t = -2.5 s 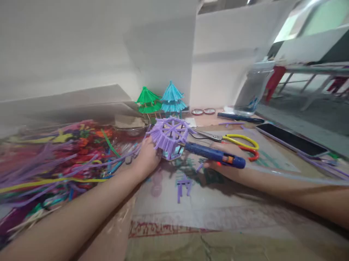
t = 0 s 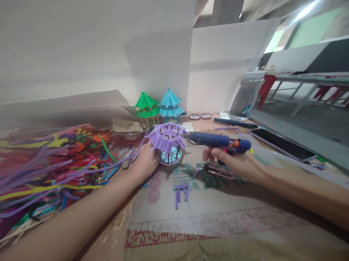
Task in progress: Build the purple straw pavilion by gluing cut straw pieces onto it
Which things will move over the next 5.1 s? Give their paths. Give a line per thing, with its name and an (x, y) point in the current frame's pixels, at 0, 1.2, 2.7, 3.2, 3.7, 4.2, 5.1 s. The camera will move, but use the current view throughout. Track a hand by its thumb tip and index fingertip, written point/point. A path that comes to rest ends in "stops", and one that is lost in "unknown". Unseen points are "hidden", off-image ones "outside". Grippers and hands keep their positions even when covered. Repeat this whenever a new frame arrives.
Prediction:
purple straw pavilion: (168, 141) (169, 143) (176, 138) (176, 138) (176, 138) (176, 138) (169, 143)
blue hot glue gun: (219, 142) (198, 119) stops
short purple straw piece: (197, 173) (197, 173) (205, 134) (212, 116) (211, 126) (190, 162) (187, 156)
left hand: (158, 152)/(163, 152) (159, 150)/(166, 147) (212, 172)/(207, 149) unknown
right hand: (208, 150)/(207, 156) (212, 139)/(213, 141) (201, 139)/(202, 139) (209, 122)/(207, 122) (204, 132)/(209, 137) (189, 167)/(193, 169) (185, 158)/(187, 164)

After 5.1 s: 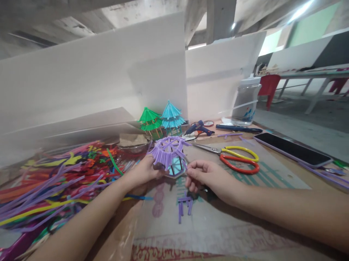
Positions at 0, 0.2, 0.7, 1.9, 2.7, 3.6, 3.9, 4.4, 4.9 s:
short purple straw piece: (187, 167) (186, 167) (187, 160) (183, 165) (182, 165) (181, 166) (181, 164) (181, 163) hidden
left hand: (168, 171)/(168, 162) (173, 170)/(169, 164) (174, 168)/(169, 166) (171, 168)/(172, 164) (173, 168)/(174, 163) (172, 169)/(175, 160) (172, 168)/(175, 159) (171, 167)/(172, 161) (173, 167)/(171, 160)
right hand: (184, 169)/(188, 175) (185, 168)/(189, 175) (184, 164)/(190, 169) (180, 169)/(186, 175) (180, 169)/(184, 174) (180, 169)/(185, 174) (181, 167)/(186, 176) (180, 166)/(185, 174) (185, 174)/(183, 162)

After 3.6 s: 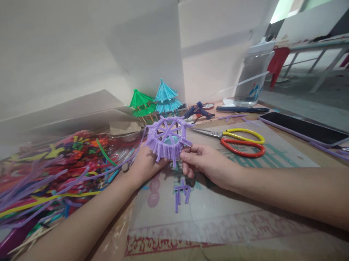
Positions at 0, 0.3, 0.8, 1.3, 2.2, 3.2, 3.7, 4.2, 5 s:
left hand: (169, 156)/(172, 146) (169, 156)/(171, 146) (168, 155)/(168, 148) (170, 155)/(168, 147) (167, 152)/(162, 152) (166, 153)/(162, 151) (167, 152)/(162, 150) (167, 153)/(162, 151) (166, 155)/(167, 149)
right hand: (175, 156)/(181, 162) (177, 154)/(183, 163) (176, 153)/(182, 161) (181, 162)/(179, 149) (173, 158)/(174, 161) (171, 159)/(177, 159) (172, 160)/(179, 164) (178, 163)/(179, 157) (178, 158)/(178, 145)

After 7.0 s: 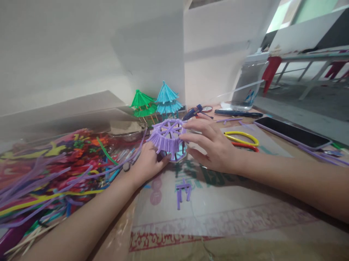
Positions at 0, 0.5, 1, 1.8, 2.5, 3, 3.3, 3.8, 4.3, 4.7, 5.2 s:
blue hot glue gun: (195, 112) (195, 112) (195, 112) (206, 100) (208, 122) (210, 145) (210, 144) stops
left hand: (170, 154)/(167, 145) (169, 152)/(167, 145) (165, 151)/(160, 155) (168, 150)/(163, 151) (164, 148)/(161, 143) stops
right hand: (189, 148)/(180, 139) (202, 120)/(206, 125) (209, 121)/(207, 112) (201, 109)/(199, 108) unknown

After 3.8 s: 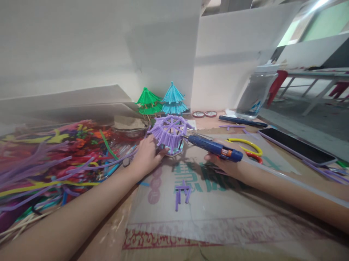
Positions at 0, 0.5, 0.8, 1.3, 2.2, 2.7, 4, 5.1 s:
blue hot glue gun: (215, 148) (214, 148) (214, 148) (213, 147) (213, 147) hidden hidden (201, 117)
left hand: (165, 148)/(163, 142) (165, 148)/(163, 143) (165, 149)/(163, 144) (165, 149)/(164, 142) (167, 148)/(161, 148) (166, 148)/(163, 145) (167, 148)/(159, 151) (167, 149)/(160, 152)

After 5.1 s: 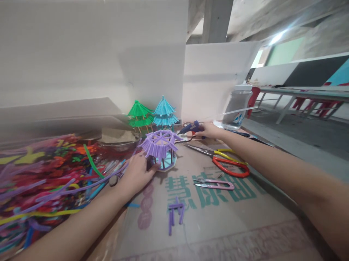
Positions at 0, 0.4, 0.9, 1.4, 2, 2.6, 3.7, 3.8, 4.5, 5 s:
short purple straw piece: (175, 207) (175, 207) (177, 180) (178, 157) stops
right hand: (196, 134)/(197, 133) (197, 165)/(195, 167) (175, 203)/(173, 208) (178, 161)/(181, 164) (175, 163)/(178, 167) (174, 160)/(177, 166) (175, 163)/(178, 165) (177, 160)/(179, 165) (176, 161)/(179, 167) (174, 161)/(177, 167)

